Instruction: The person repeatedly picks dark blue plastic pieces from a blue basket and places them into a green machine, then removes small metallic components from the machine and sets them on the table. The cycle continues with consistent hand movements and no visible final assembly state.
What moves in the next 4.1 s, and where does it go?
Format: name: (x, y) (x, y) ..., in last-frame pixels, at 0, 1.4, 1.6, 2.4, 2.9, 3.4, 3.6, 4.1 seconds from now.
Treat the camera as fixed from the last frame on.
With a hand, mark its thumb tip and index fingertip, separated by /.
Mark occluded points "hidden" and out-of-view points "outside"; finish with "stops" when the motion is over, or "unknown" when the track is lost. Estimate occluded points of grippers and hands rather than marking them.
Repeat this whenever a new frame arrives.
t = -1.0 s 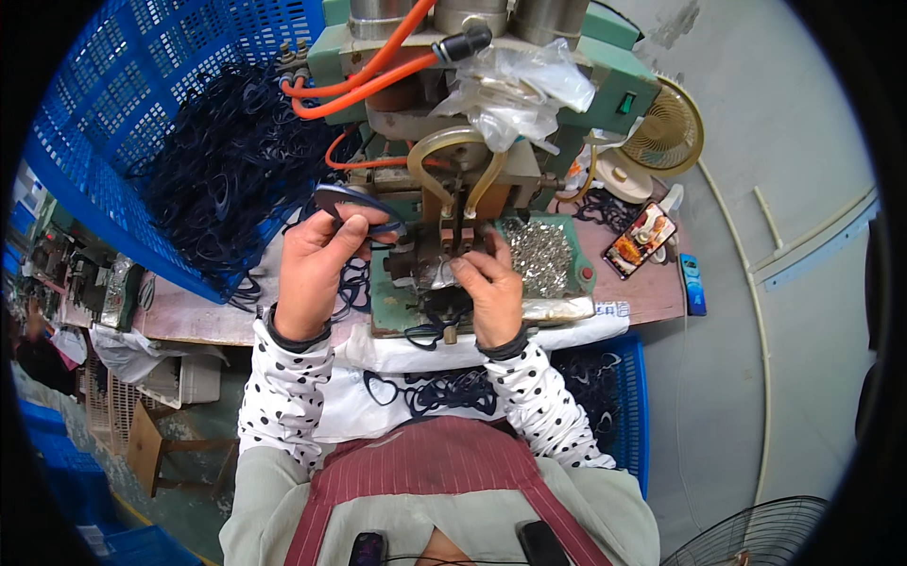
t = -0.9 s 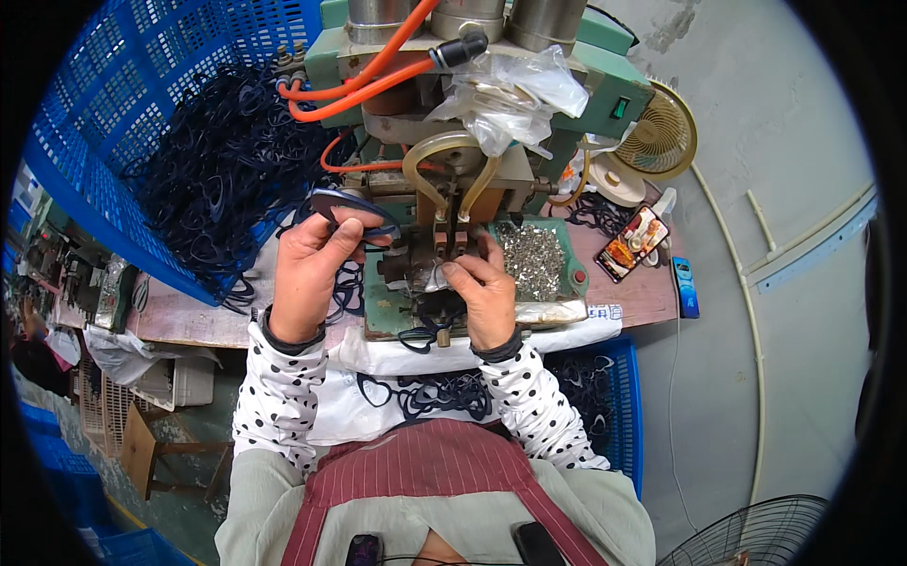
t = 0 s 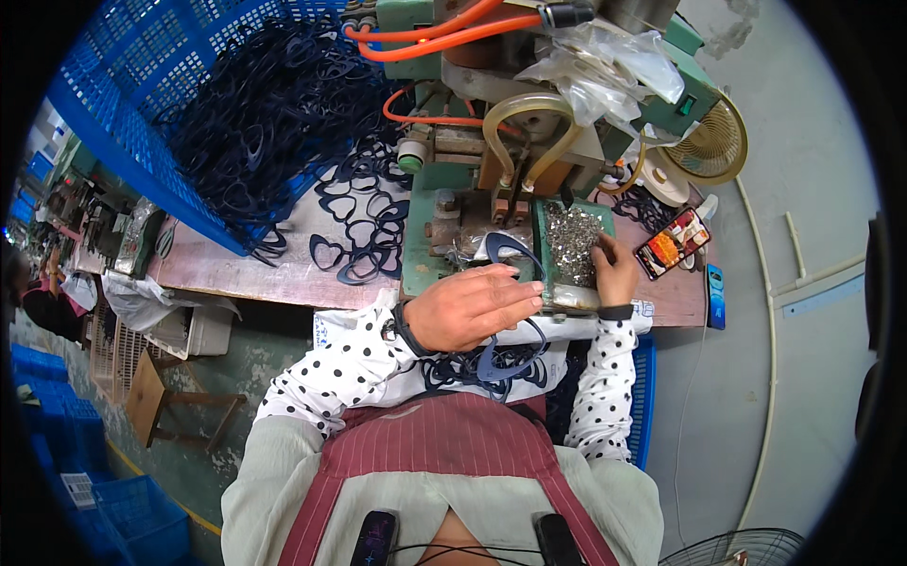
dark blue heart-shaped glasses frame: (512, 304) (494, 309) (494, 309) hidden hidden hidden hidden hidden
dark blue heart-shaped glasses frame: hidden hidden (428, 304) (475, 321) (488, 305) (505, 307) stops
left hand: (507, 319)/(536, 303) (334, 220)/(332, 210) (446, 277)/(468, 261) (492, 323)/(516, 312) (486, 310)/(519, 298) (503, 315)/(536, 304) (505, 316)/(537, 305) (344, 265)/(351, 247)
right hand: (596, 250)/(602, 236) (571, 245)/(571, 242) (553, 237)/(550, 225) (498, 230)/(524, 201) (504, 231)/(534, 200) (571, 256)/(580, 248) (584, 250)/(588, 248) (582, 251)/(587, 248)

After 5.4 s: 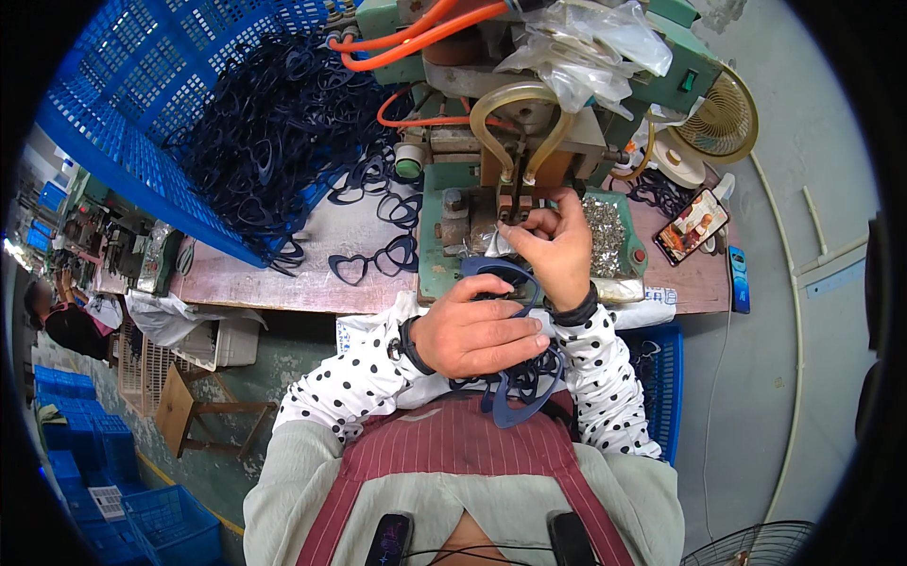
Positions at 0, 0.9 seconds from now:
dark blue heart-shaped glasses frame: (513, 340) (521, 306)
left hand: (520, 346)/(539, 336) (516, 314)/(550, 305)
right hand: (506, 226)/(533, 199) (611, 232)/(623, 217)

